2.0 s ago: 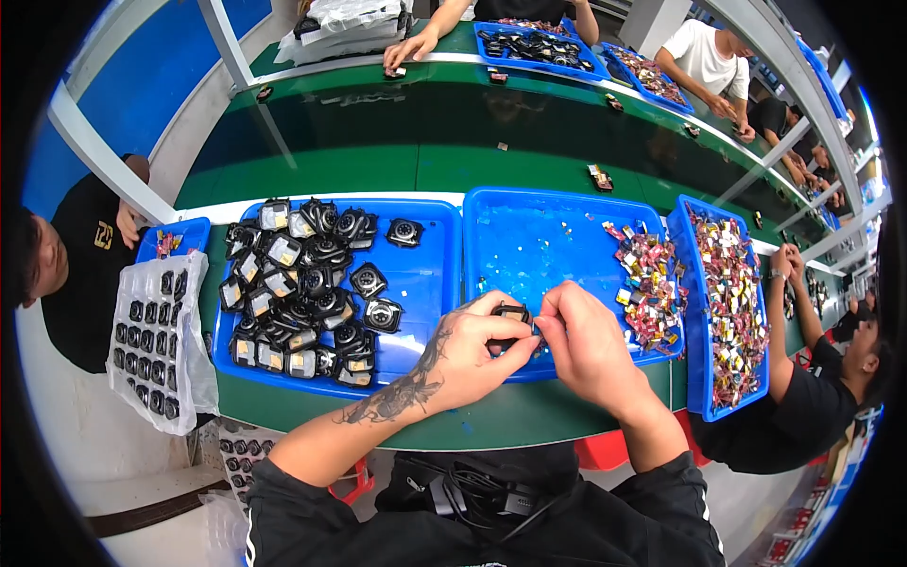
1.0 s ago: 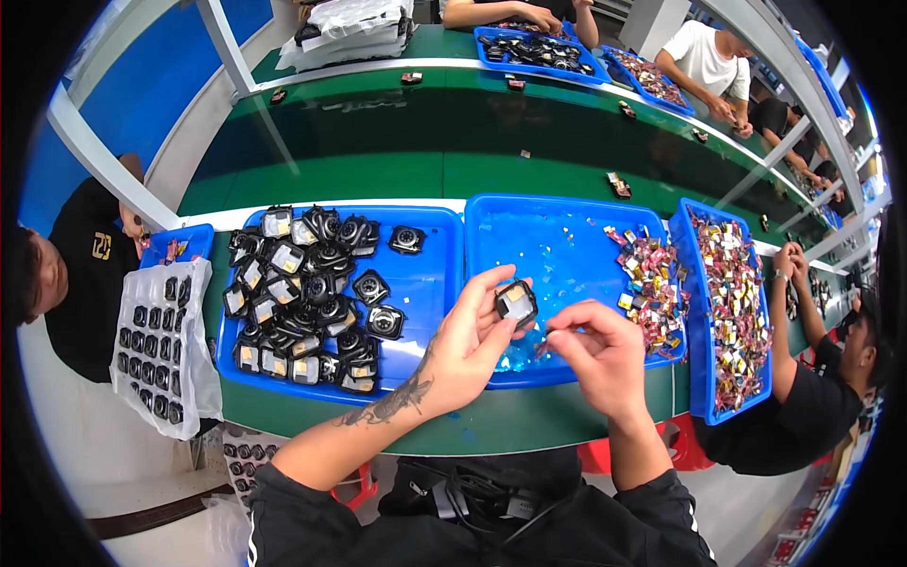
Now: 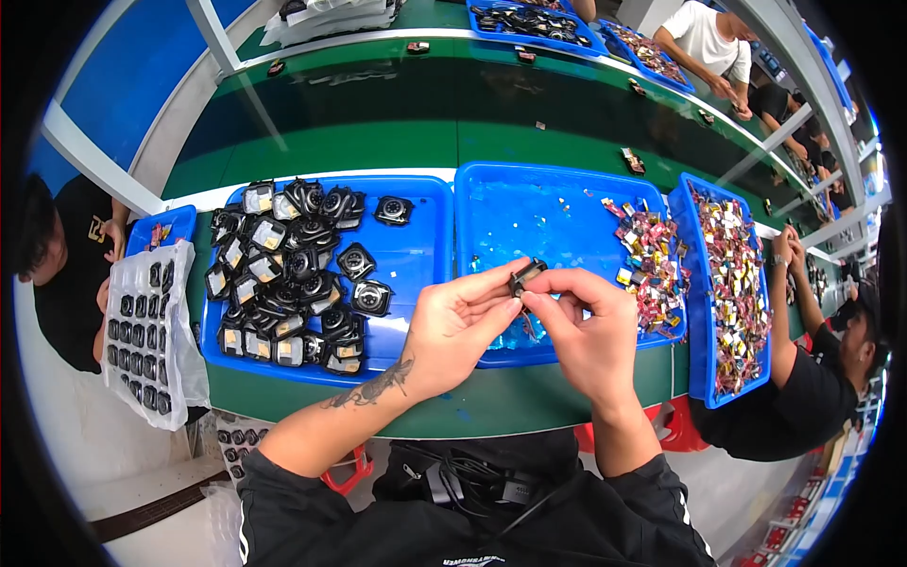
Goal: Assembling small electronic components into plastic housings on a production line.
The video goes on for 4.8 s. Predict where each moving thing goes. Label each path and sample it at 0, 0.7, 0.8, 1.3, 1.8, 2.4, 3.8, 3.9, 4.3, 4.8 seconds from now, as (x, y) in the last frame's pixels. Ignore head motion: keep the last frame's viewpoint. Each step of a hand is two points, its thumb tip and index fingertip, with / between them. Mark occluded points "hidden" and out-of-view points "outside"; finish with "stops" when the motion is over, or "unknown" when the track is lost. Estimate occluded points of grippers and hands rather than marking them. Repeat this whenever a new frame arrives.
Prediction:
black plastic watch housing: (527, 276) (550, 285) (536, 273) (533, 298) (531, 306) (553, 299) (533, 295) (534, 299) (496, 222) (565, 146)
red circuit board with battery: (526, 318) (550, 325) (535, 314) (537, 339) (535, 339) (572, 323) (522, 316) (521, 316) (490, 238) (557, 141)
black plastic watch housing: (371, 298) (371, 298) (371, 298) (371, 298) (371, 298) (371, 298) (371, 298) (371, 298) (383, 286) (399, 272)
left hand: (518, 307)/(524, 260) (512, 301)/(525, 261) (512, 293)/(521, 250) (507, 317)/(537, 293) (508, 320)/(522, 303) (518, 322)/(527, 304) (521, 331)/(537, 290) (520, 328)/(536, 286) (463, 272)/(466, 210) (409, 288)/(401, 253)
right hand: (533, 296)/(537, 286) (529, 301)/(556, 288) (530, 324)/(553, 292) (537, 332)/(540, 319) (539, 325)/(540, 315) (549, 317)/(548, 313) (544, 317)/(567, 270) (541, 315)/(564, 267) (531, 224)/(537, 187) (569, 142)/(576, 132)

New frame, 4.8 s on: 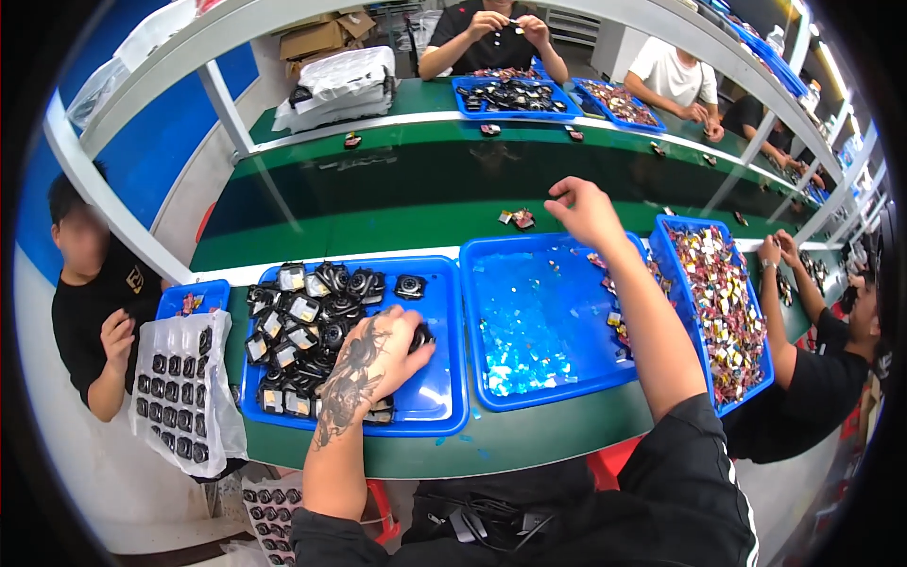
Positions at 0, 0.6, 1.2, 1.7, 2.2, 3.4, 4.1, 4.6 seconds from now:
black plastic watch housing: (418, 336) (504, 337) (488, 324) (496, 340) (492, 332) (511, 324) (510, 320) (510, 338)
red circuit board with battery: hidden hidden (548, 349) (527, 359) (521, 344) (514, 355) (521, 341) (529, 365)
left hand: (427, 350)/(418, 321) (493, 331)/(507, 314) (524, 365)/(526, 332) (528, 376)/(526, 364) (520, 363)/(517, 352) (512, 354)/(519, 314) (503, 341)/(506, 294) (512, 361)/(525, 342)
right hand: (551, 208)/(557, 198) (621, 276)/(625, 270) (563, 317)/(566, 317) (543, 356)/(540, 355) (538, 335)/(533, 324) (521, 345)/(523, 337) (532, 358)/(538, 342) (544, 358)/(545, 348)

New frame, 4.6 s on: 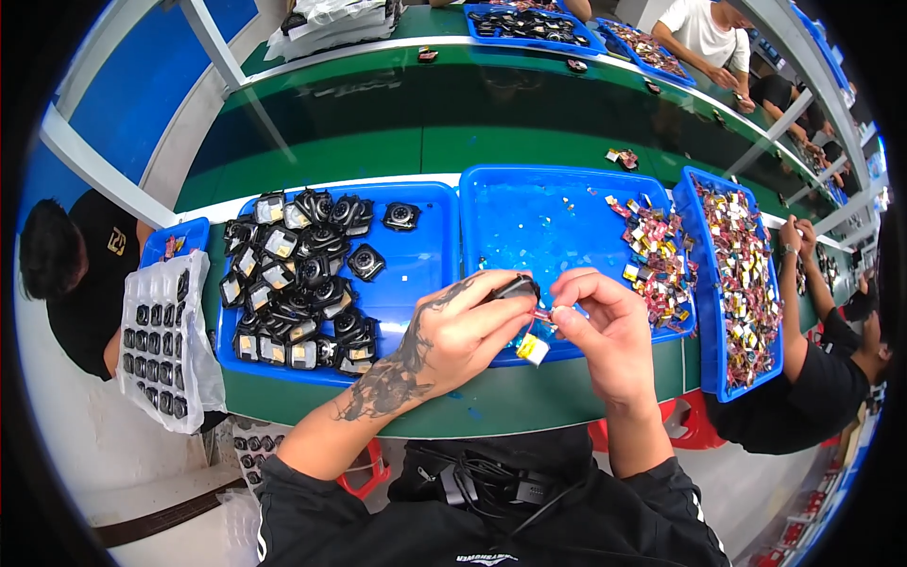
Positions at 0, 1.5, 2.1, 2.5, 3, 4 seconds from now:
black plastic watch housing: (516, 289) (522, 297) (541, 134) (643, 157) stops
red circuit board with battery: (539, 329) (533, 294) (539, 125) (640, 152) stops
black plastic watch housing: (366, 262) (366, 262) (406, 274) (439, 283) (485, 296) (495, 288)
left hand: (515, 313)/(533, 292) (531, 320)/(533, 257) (384, 275)/(367, 239) (393, 240)/(392, 218) (491, 285)/(500, 275) (532, 320)/(535, 302)
right hand: (553, 314)/(556, 301) (546, 308)/(570, 265) (543, 154)/(557, 126) (558, 143)/(572, 122) (595, 258)/(609, 247) (553, 301)/(551, 273)

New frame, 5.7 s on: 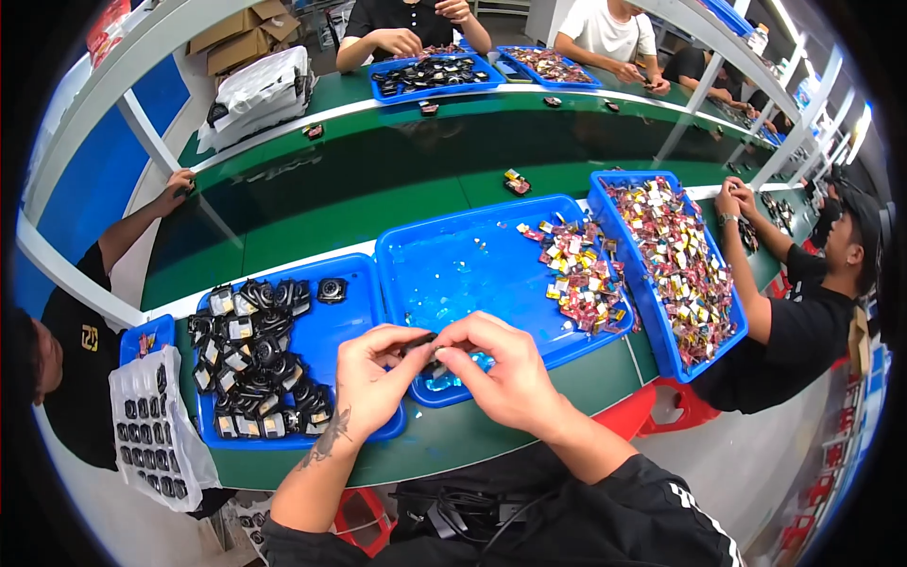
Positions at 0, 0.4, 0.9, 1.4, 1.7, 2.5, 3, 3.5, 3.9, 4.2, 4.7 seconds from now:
black plastic watch housing: (419, 344) (440, 337) (447, 337) (446, 337) (451, 343) (437, 346) (451, 353) (445, 338) (445, 342) (436, 341) (427, 332)
red circuit board with battery: (434, 363) (448, 368) (451, 370) (449, 370) (450, 369) (455, 365) (451, 357) (453, 352) (446, 358) (438, 353) (430, 346)
left hand: (417, 341)/(411, 322) (453, 351)/(455, 320) (452, 358)/(458, 319) (453, 359)/(462, 322) (454, 362)/(462, 324) (449, 362)/(460, 338) (458, 368)/(468, 353) (456, 364)/(460, 330) (452, 357)/(458, 324) (444, 354)/(439, 311) (437, 346)/(413, 295)
right hand: (449, 354)/(448, 344) (463, 349)/(456, 335) (469, 349)/(470, 336) (466, 346)/(463, 338) (466, 352)/(477, 347) (481, 361)/(479, 359) (482, 362)/(484, 347) (472, 353)/(481, 314) (475, 355)/(479, 309) (498, 325)/(500, 314) (492, 337)/(488, 315)

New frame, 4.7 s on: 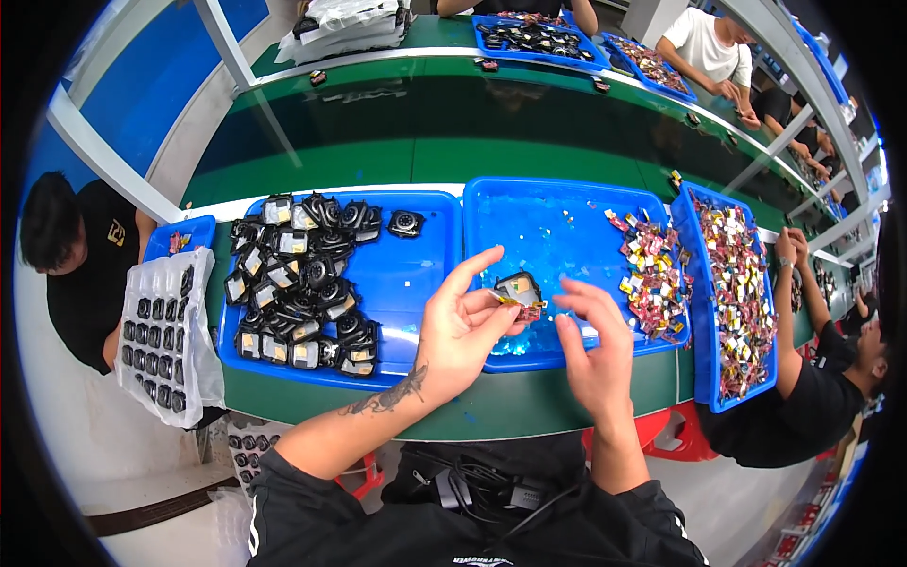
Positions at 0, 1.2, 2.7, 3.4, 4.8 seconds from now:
black plastic watch housing: (519, 292) (525, 300) (564, 157) stops
red circuit board with battery: (519, 308) (517, 318) (556, 153) stops
black plastic watch housing: (405, 223) (405, 223) hidden (468, 268) (498, 293)
left hand: (512, 309)/(499, 250) (523, 313)/(524, 279) (416, 256)/(412, 228) (460, 236)/(488, 229) (528, 325)/(526, 318)
right hand: (567, 314)/(571, 291) (550, 312)/(552, 306) (573, 147)/(576, 141) (649, 259)/(655, 253) (561, 315)/(558, 297)

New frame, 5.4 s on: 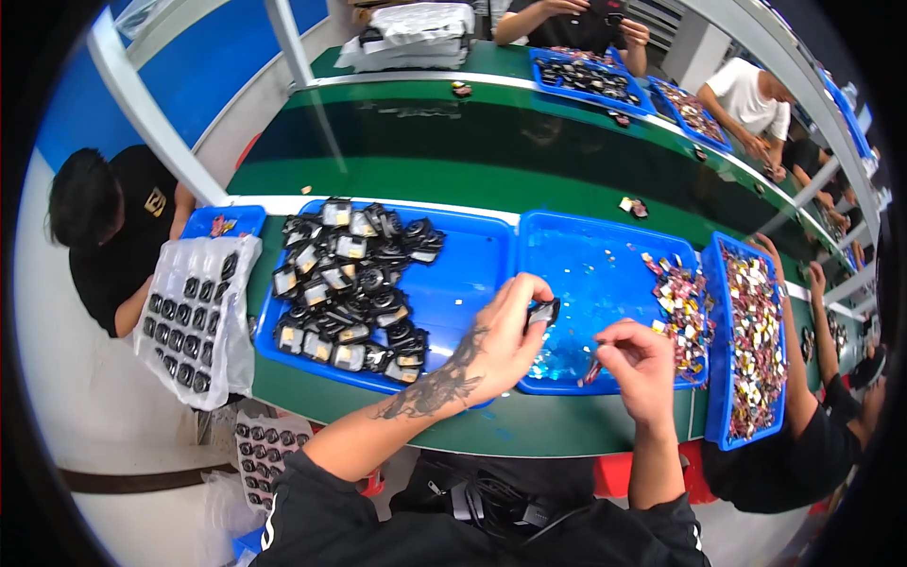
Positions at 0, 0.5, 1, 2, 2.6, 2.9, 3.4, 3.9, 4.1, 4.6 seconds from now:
black plastic watch housing: (543, 313) (562, 324) (575, 319) (575, 329) (569, 319) (572, 340) (570, 352) (573, 356) (581, 343) (580, 341)
red circuit board with battery: (592, 369) (566, 350) (565, 355) (560, 369) (572, 350) (575, 377) (585, 372) stops
left hand: (543, 321)/(544, 290) (556, 332)/(563, 301) (559, 337)/(567, 304) (558, 345)/(569, 314) (557, 332)/(570, 305) (557, 361)/(587, 348) (562, 370)/(579, 357) (574, 367)/(582, 364) (569, 363)/(590, 338) (571, 363)/(580, 320)
right hand: (595, 353)/(596, 341) (582, 338)/(583, 326) (580, 335)/(587, 330) (576, 338)/(596, 338) (572, 373)/(579, 359) (585, 382)/(582, 368) (599, 363)/(603, 360) (595, 370)/(606, 358) (587, 365)/(610, 350) (587, 362)/(609, 367)

